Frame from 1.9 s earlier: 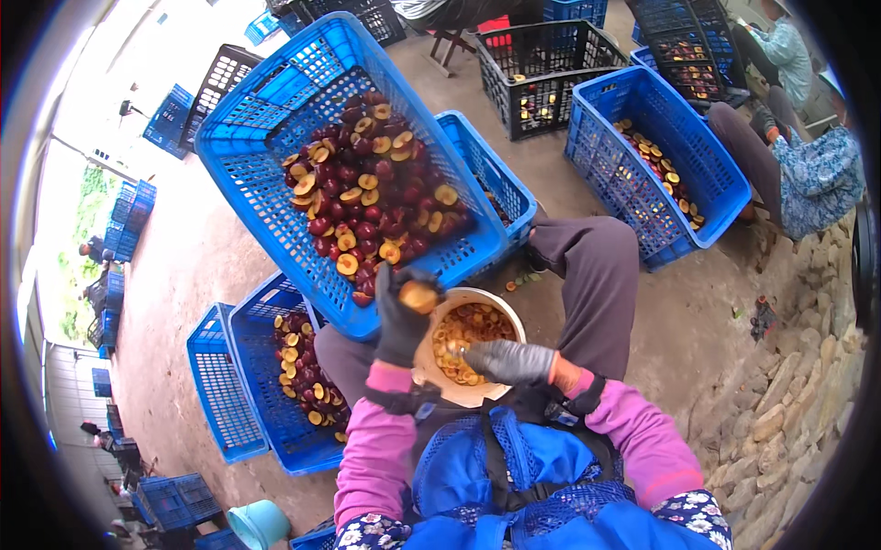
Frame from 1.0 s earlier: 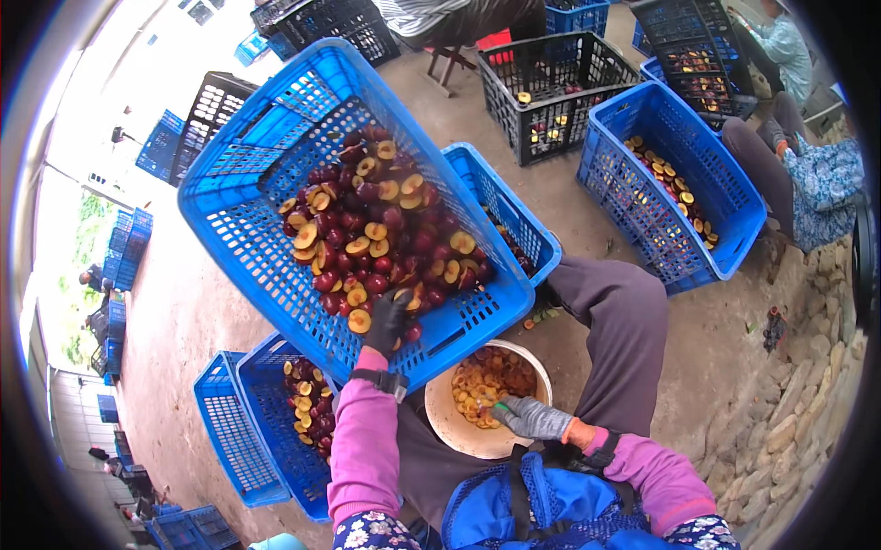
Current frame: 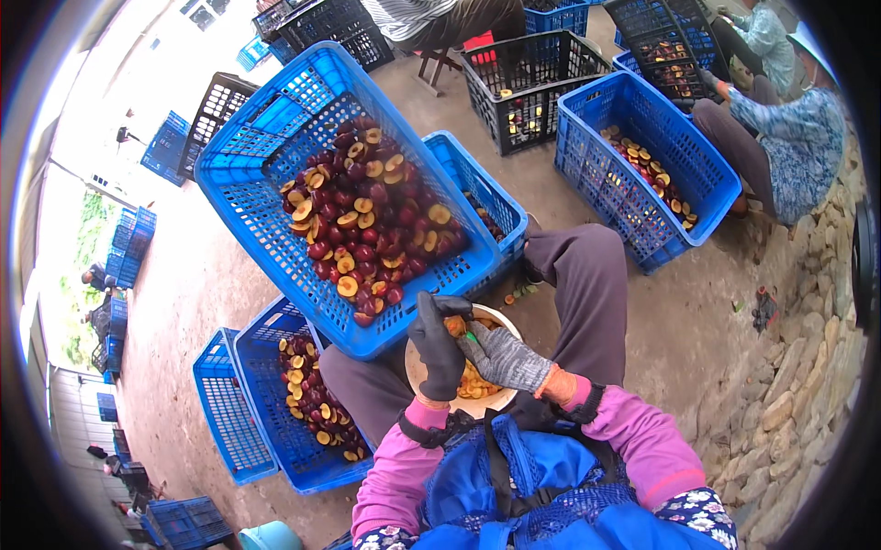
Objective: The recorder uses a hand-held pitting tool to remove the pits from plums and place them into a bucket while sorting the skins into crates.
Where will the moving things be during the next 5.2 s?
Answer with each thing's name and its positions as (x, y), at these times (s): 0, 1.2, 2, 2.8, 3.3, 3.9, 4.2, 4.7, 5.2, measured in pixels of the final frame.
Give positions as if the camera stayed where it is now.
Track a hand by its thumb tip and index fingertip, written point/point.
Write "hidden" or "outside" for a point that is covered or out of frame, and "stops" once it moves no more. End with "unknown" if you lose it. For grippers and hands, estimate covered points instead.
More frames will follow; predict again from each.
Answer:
green-handled metal pitting tool: (469, 337) (455, 356) (465, 376) (451, 342) (460, 346) (472, 347) (471, 345) (440, 366) (451, 348)
split plum: (454, 327) (423, 326) hidden hidden hidden hidden hidden hidden hidden
split plum: hidden hidden (349, 218) (433, 323) (441, 340) (461, 332) (471, 331) (419, 327) (428, 329)
left hand: (428, 303)/(460, 307) (416, 320)/(415, 315) (363, 228)/(354, 223) (436, 328)/(425, 304) (447, 343)/(434, 321) (455, 301)/(473, 322) (482, 303)/(485, 333) (394, 298)/(423, 307) (392, 304)/(431, 311)
right hand: (468, 352)/(460, 339) (483, 380)/(475, 377) (466, 383)/(479, 379) (457, 361)/(450, 347) (461, 362)/(458, 350) (479, 376)/(463, 353) (483, 376)/(470, 360) (470, 380)/(448, 370) (453, 359)/(467, 348)

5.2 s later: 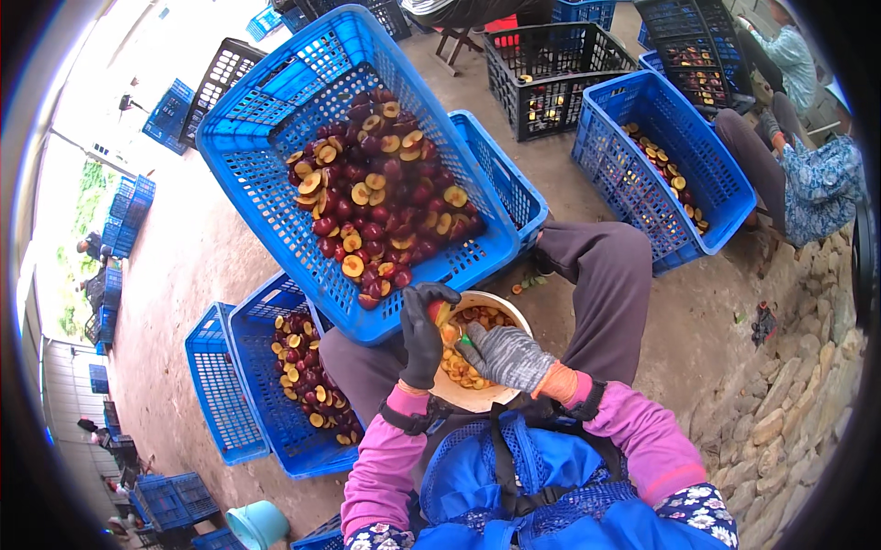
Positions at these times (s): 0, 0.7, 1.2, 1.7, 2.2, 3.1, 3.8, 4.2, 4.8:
green-handled metal pitting tool: (463, 338) (475, 358) (483, 347) (466, 320) (481, 338) (469, 369) (475, 370) (484, 324) (501, 322)
plum half: (361, 194) (356, 191) (346, 198) (440, 312) (470, 327) hidden hidden hidden hidden
plum half: (310, 183) (310, 183) (310, 183) (310, 183) (310, 183) (310, 183) (325, 184) (374, 218) (481, 311)
left hand: (405, 289)/(445, 298) (361, 203)/(346, 191) (352, 205)/(350, 194) (448, 310)/(410, 276) (471, 312)/(460, 288) (312, 301)/(309, 298) (330, 190)/(311, 186) (379, 218)/(379, 204) (478, 325)/(463, 288)
right hand: (464, 351)/(478, 339) (476, 362)/(486, 359) (481, 359)/(484, 354) (472, 333)/(465, 317) (485, 354)/(472, 340) (475, 377)/(479, 366) (474, 377)/(489, 376) (493, 345)/(488, 335) (499, 331)/(501, 313)

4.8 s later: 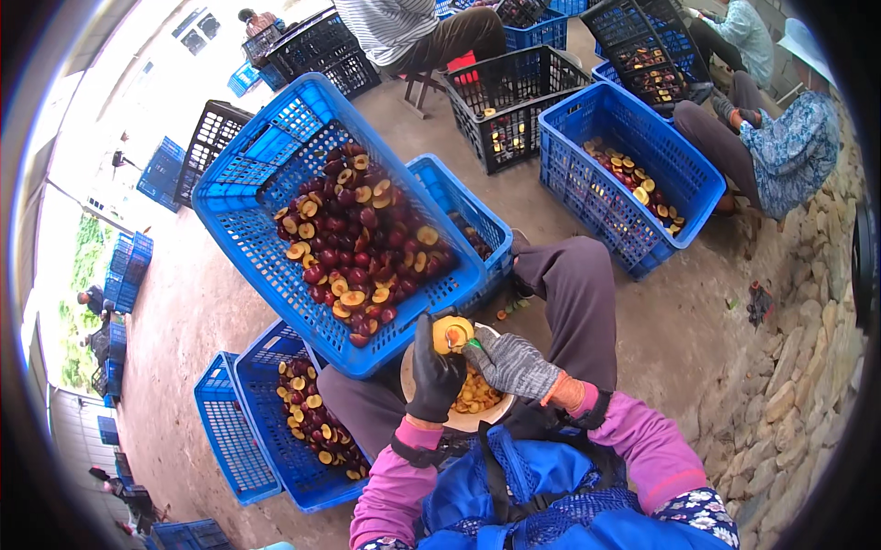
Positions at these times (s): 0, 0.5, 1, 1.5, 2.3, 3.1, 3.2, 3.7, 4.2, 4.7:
green-handled metal pitting tool: (472, 342) (468, 357) (473, 352) (446, 371) (459, 394) (482, 350) (483, 352) (477, 357) (472, 349) (460, 353)
plum half: (452, 334) (460, 342) (481, 336) (391, 332) hidden hidden hidden hidden hidden hidden
plum half: hidden hidden hidden hidden (360, 301) (462, 338) (463, 345) (465, 342) (455, 340) (450, 335)
left hand: (452, 347)/(431, 315) (451, 339)/(450, 315) (482, 316)/(490, 326) (373, 314)/(389, 314) (371, 306)/(359, 294) (463, 354)/(450, 321) (470, 355)/(455, 323) (452, 329)/(461, 320) (460, 340)/(443, 319) (433, 315)/(448, 316)
right hand: (470, 351)/(473, 335) (468, 373)/(466, 363) (487, 388)/(473, 366) (475, 388)/(458, 377) (462, 402)/(467, 399) (483, 360)/(484, 348) (487, 364)/(486, 352) (474, 368)/(473, 359) (469, 358)/(472, 344) (457, 365)/(456, 354)

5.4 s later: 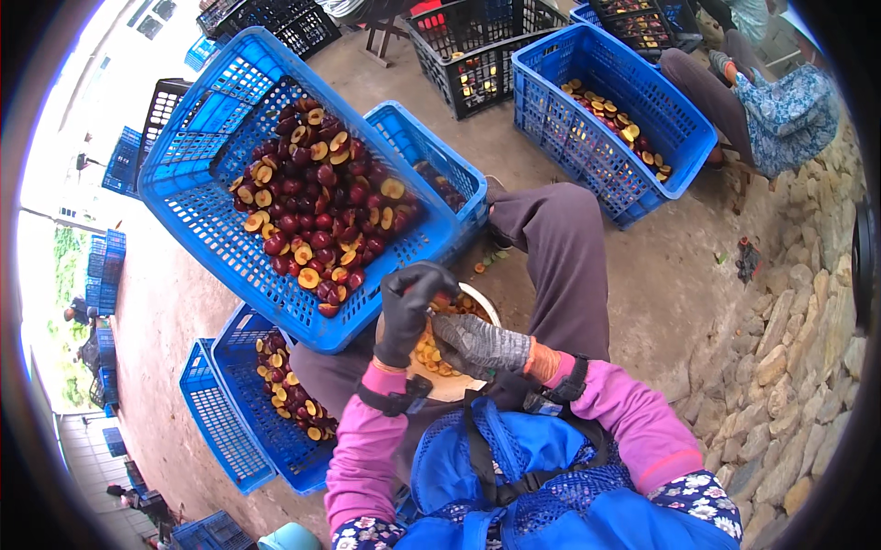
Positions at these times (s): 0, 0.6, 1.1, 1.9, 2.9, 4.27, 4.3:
green-handled metal pitting tool: (432, 315) (428, 356) (439, 357) (440, 311) (447, 316) (438, 360) (438, 362)
plum half: (439, 298) (255, 369) hidden hidden hidden hidden hidden
plum half: hidden hidden (356, 263) (418, 305) (446, 304) hidden hidden
left hand: (433, 276)/(449, 287) (286, 298)/(283, 294) (364, 262)/(351, 261) (425, 310)/(417, 283) (439, 268)/(446, 301) (312, 273)/(296, 269) (316, 276)/(299, 272)
right hand: (450, 353)/(431, 338) (432, 364)/(443, 356) (439, 363)/(452, 356) (439, 322)/(445, 308) (439, 338)/(429, 326) (441, 369)/(448, 360) (442, 370)/(450, 360)

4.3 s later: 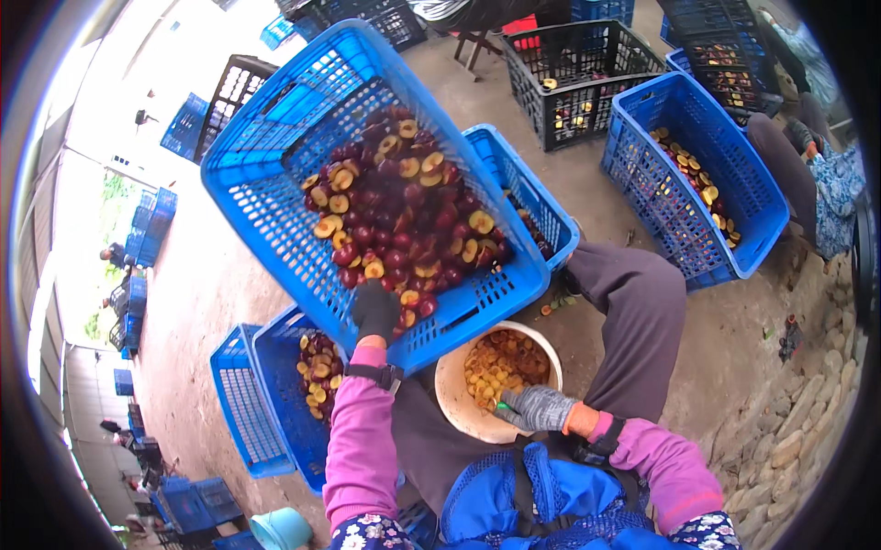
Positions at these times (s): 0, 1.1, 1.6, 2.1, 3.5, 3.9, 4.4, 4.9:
green-handled metal pitting tool: (498, 404) (530, 373) (531, 375) (512, 377) (491, 411) (500, 368) (514, 379) (512, 359)
plum half: (383, 286) (517, 370) (531, 369) (534, 376) hidden hidden hidden hidden
plum half: hidden hidden hidden hidden (437, 259) (473, 354) (502, 373) (515, 358)
left hand: (388, 293)/(371, 285) (516, 372)/(515, 345) (530, 349)/(539, 350) (546, 346)/(544, 368) (442, 255)/(444, 242) (489, 354)/(475, 334) (507, 356)/(490, 332) (508, 322)/(526, 344)
right hand: (501, 414)/(508, 404) (526, 383)/(534, 364) (526, 394)/(518, 378) (522, 408)/(510, 390) (503, 422)/(490, 413) (508, 392)/(497, 372) (511, 397)/(506, 379) (515, 386)/(505, 370)

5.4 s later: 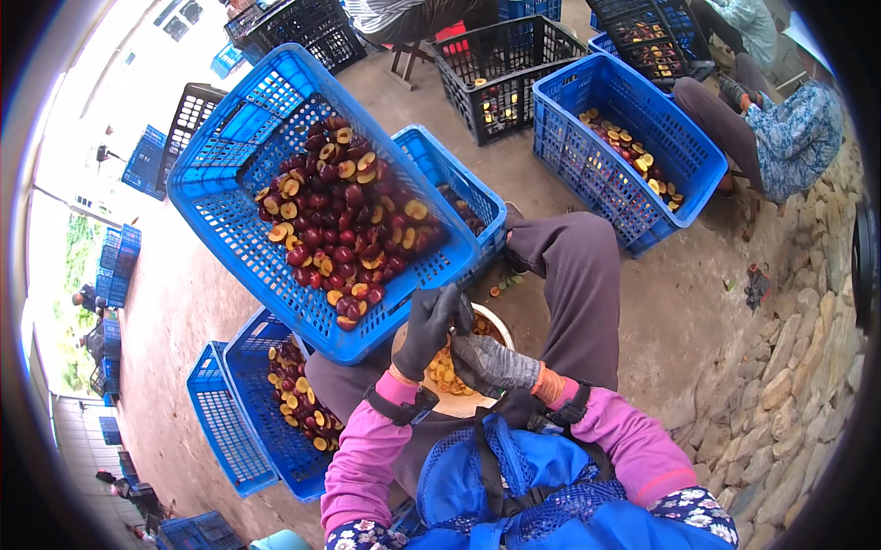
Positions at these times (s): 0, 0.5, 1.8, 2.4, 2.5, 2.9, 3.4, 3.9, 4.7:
green-handled metal pitting tool: (452, 335) (448, 328) (453, 368) (466, 328) (468, 333) (468, 343) (470, 334) (457, 336) (445, 381)
plum half: hidden hidden (393, 230) (442, 315) (446, 321) (454, 327) (464, 315) (464, 321) hidden
left hand: (441, 282)/(460, 319) (418, 280)/(456, 308) (399, 229)/(393, 218) (451, 325)/(438, 297) (451, 328)/(437, 297) (445, 310)/(446, 295) (451, 282)/(470, 297) (450, 281)/(473, 307) (376, 278)/(366, 269)
right hand: (467, 359)/(452, 343) (471, 369)/(449, 350) (455, 378)/(452, 369) (462, 339)/(465, 327) (466, 344)/(467, 332) (464, 358)/(462, 345) (463, 347)/(456, 330) (469, 373)/(454, 351) (446, 386)/(457, 381)

